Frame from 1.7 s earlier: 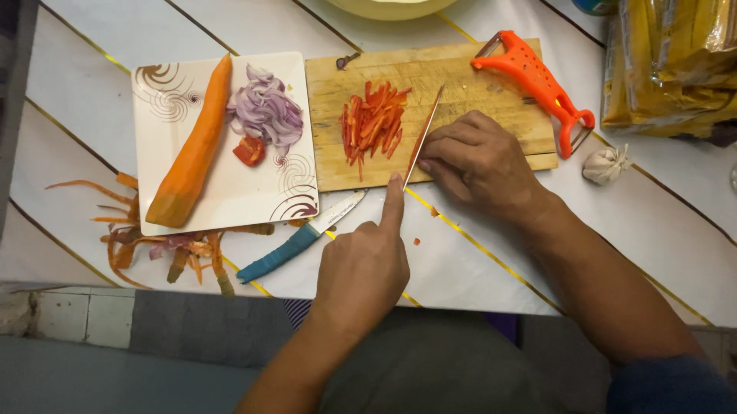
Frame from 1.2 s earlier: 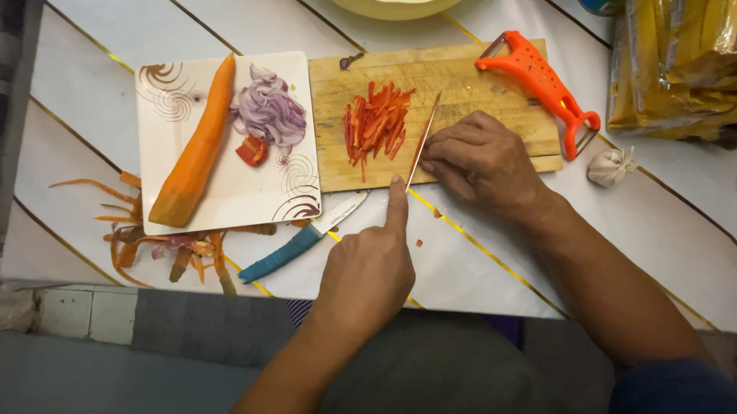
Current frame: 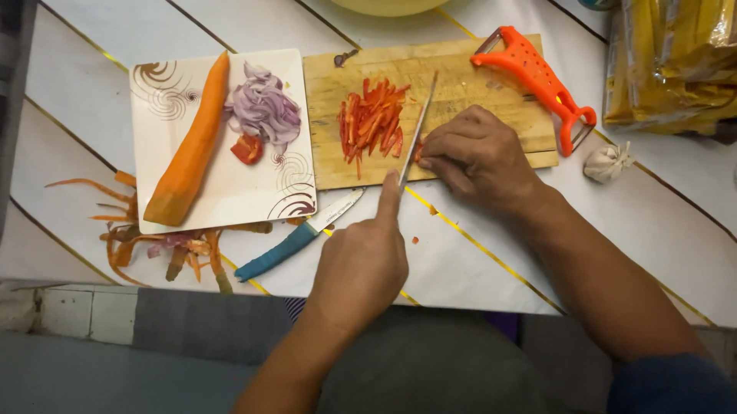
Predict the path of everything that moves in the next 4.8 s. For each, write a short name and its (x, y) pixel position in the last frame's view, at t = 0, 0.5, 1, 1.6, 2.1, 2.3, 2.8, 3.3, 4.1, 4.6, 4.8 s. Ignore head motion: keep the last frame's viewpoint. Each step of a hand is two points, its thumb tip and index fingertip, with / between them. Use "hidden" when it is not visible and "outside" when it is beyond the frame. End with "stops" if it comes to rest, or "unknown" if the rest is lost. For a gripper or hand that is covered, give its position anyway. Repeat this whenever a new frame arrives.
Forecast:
large kitchen knife: (413, 147) (415, 151) (415, 151) (412, 132) (423, 124) (411, 134) (406, 148) (410, 155) (410, 160) (416, 138) (395, 141)
left hand: (388, 236)/(390, 178) (391, 248)/(390, 182) (387, 242)/(390, 183) (390, 210)/(394, 152) (383, 199)/(398, 142) (369, 206)/(389, 153) (379, 229)/(385, 175) (386, 243)/(386, 182) (380, 249)/(384, 188) (388, 215)/(393, 158) (374, 213)/(378, 162)

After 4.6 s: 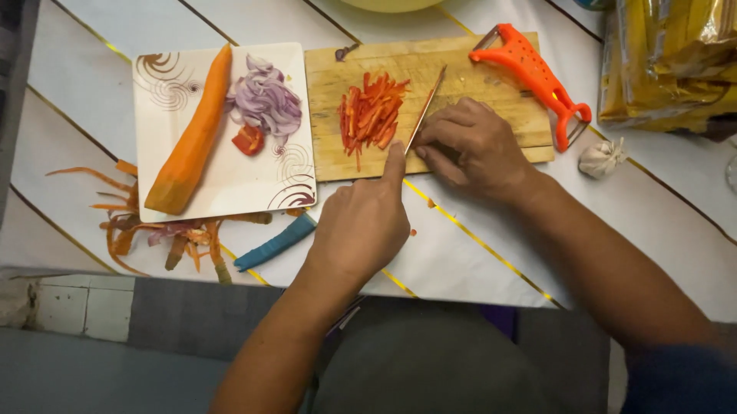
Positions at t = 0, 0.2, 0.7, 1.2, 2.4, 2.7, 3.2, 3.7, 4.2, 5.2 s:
large kitchen knife: (416, 130) (395, 132) (397, 150) (401, 154) (391, 136) (395, 130) (401, 148) (401, 139) (401, 131) (373, 167)
small red pepper piece: hidden hidden (406, 144) hidden (405, 140) (404, 137) (405, 138) hidden hidden (408, 129)
left hand: (387, 205)/(393, 150) (373, 202)/(378, 154) (374, 228)/(376, 175) (371, 239)/(378, 181) (368, 202)/(375, 156) (372, 203)/(379, 156) (363, 223)/(376, 172) (371, 217)/(383, 170) (372, 196)/(385, 155) (352, 227)/(359, 177)
right hand: (417, 147)/(417, 147) (416, 149)/(414, 147) (408, 150)/(410, 145) (411, 148)/(409, 144) (411, 145)/(413, 140) (412, 142)/(411, 138) (412, 142)/(412, 142) (413, 146)/(413, 141) (412, 139)/(412, 133) (414, 140)/(412, 132)

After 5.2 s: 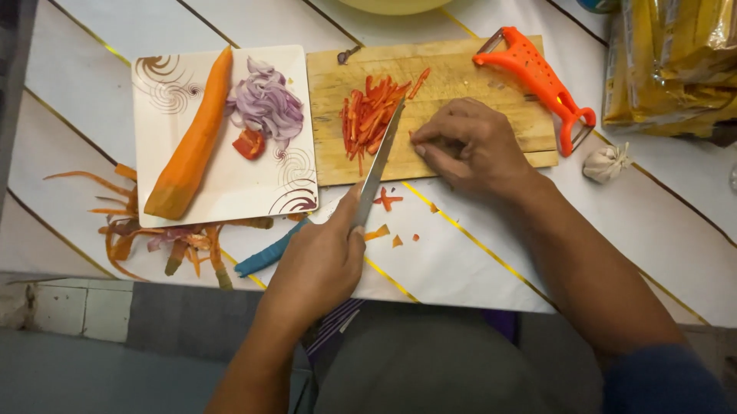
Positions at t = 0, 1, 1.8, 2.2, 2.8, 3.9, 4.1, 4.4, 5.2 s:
large kitchen knife: (375, 175) (394, 163) (399, 164) (406, 147) (410, 131) (408, 141) (402, 160) (403, 139) (398, 154)
small red pepper piece: (411, 136) (408, 147) (406, 144) hidden hidden hidden (392, 159) hidden hidden
left hand: (354, 236)/(361, 184) (374, 240)/(374, 187) (378, 250)/(376, 193) (384, 228)/(388, 172) (379, 204)/(391, 154) (387, 223)/(390, 165) (368, 244)/(377, 186) (384, 205)/(390, 156) (377, 234)/(378, 185)

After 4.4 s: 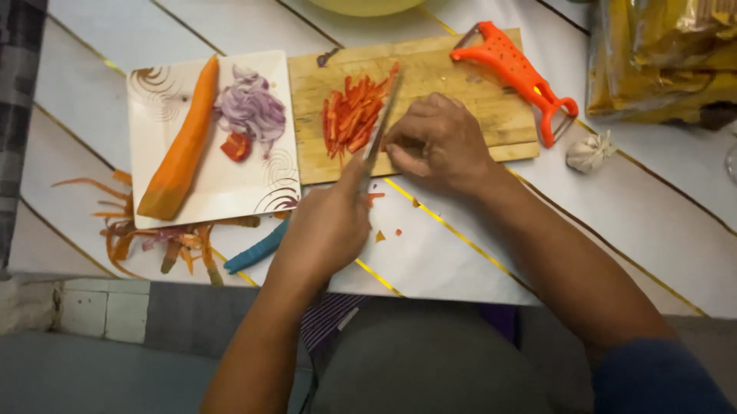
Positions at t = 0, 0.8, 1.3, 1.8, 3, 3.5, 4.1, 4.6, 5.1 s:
large kitchen knife: (378, 136) (373, 150) (376, 151) (372, 149) (302, 164) (313, 171) (296, 168) (323, 168) (324, 180)
left hand: (360, 200)/(367, 153) (353, 229)/(356, 181) (347, 234)/(355, 178) (348, 227)/(357, 177) (288, 233)/(291, 172) (297, 239)/(303, 179) (285, 240)/(284, 182) (307, 247)/(303, 185) (304, 236)/(304, 186)
right hand: (387, 149)/(392, 145) (386, 146)/(389, 142) (388, 145)/(394, 139) (383, 142)/(388, 138) (384, 166)/(379, 152) (361, 197)/(359, 196) (385, 169)/(377, 168) (394, 139)/(376, 129) (336, 191)/(332, 175)

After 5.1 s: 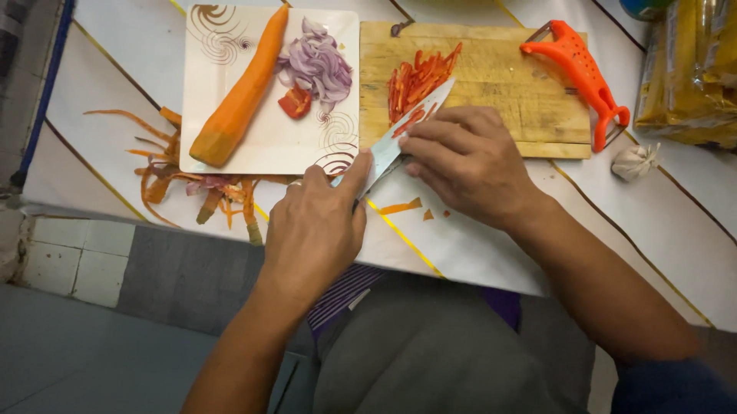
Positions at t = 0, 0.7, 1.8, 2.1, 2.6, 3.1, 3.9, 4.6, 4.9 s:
large kitchen knife: (386, 149) (358, 201) (358, 199) (343, 184) (242, 158) (245, 159) (238, 167) (436, 139) (432, 133)
red pepper chunk: (295, 102) (295, 102) (295, 102) (295, 102) (288, 105) (288, 107) (363, 100) (493, 111) (490, 121)
thin red pepper strip: (424, 175) (424, 175) (419, 144) hidden hidden hidden hidden hidden hidden
left hand: (355, 204)/(364, 153) (327, 269)/(327, 215) (326, 260)/(330, 210) (307, 253)/(308, 201) (252, 245)/(236, 202) (260, 248)/(247, 208) (259, 247)/(253, 216) (419, 216)/(413, 177) (425, 197)/(422, 164)
right hand: (403, 161)/(404, 144) (446, 154)/(448, 152) (428, 144)/(425, 139) (428, 97)/(433, 97) (307, 111)/(286, 102) (299, 116)/(305, 119) (377, 117)/(360, 110) (498, 116)/(507, 102) (495, 121)/(495, 96)

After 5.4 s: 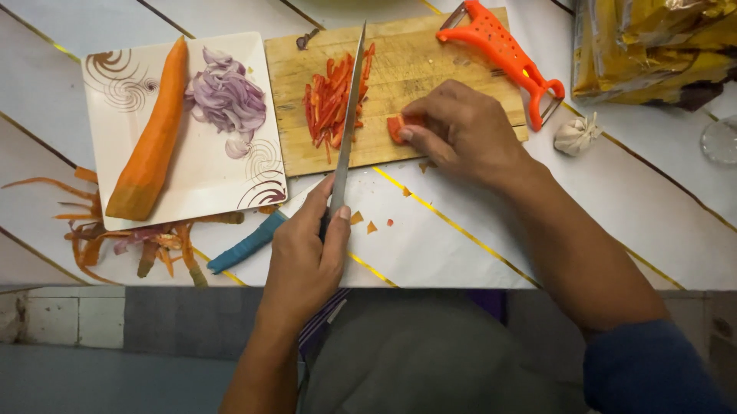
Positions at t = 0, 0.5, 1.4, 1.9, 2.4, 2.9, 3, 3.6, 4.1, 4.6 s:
large kitchen knife: (344, 149) (354, 150) (384, 151) (382, 155) (352, 179) (361, 189) (375, 171) (365, 151) (376, 154) (377, 160)
red pepper chunk: (400, 128) (390, 124) (390, 123) (389, 125) (397, 128) (388, 136) (390, 139) (382, 134) (381, 126) (379, 128)
left hand: (338, 211)/(338, 177) (352, 207)/(344, 166) (364, 225)/(362, 181) (363, 231)/(361, 188) (348, 245)/(337, 202) (365, 242)/(346, 201) (363, 252)/(354, 208) (355, 226)/(346, 185) (354, 235)/(352, 190) (357, 241)/(352, 197)
right hand: (405, 129)/(403, 114) (392, 137)/(393, 130) (389, 133)/(394, 130) (396, 139)/(395, 130) (398, 141)/(389, 135) (369, 158)/(366, 144) (389, 153)/(389, 142) (380, 145)/(383, 143) (386, 138)/(388, 137) (386, 142)/(385, 134)

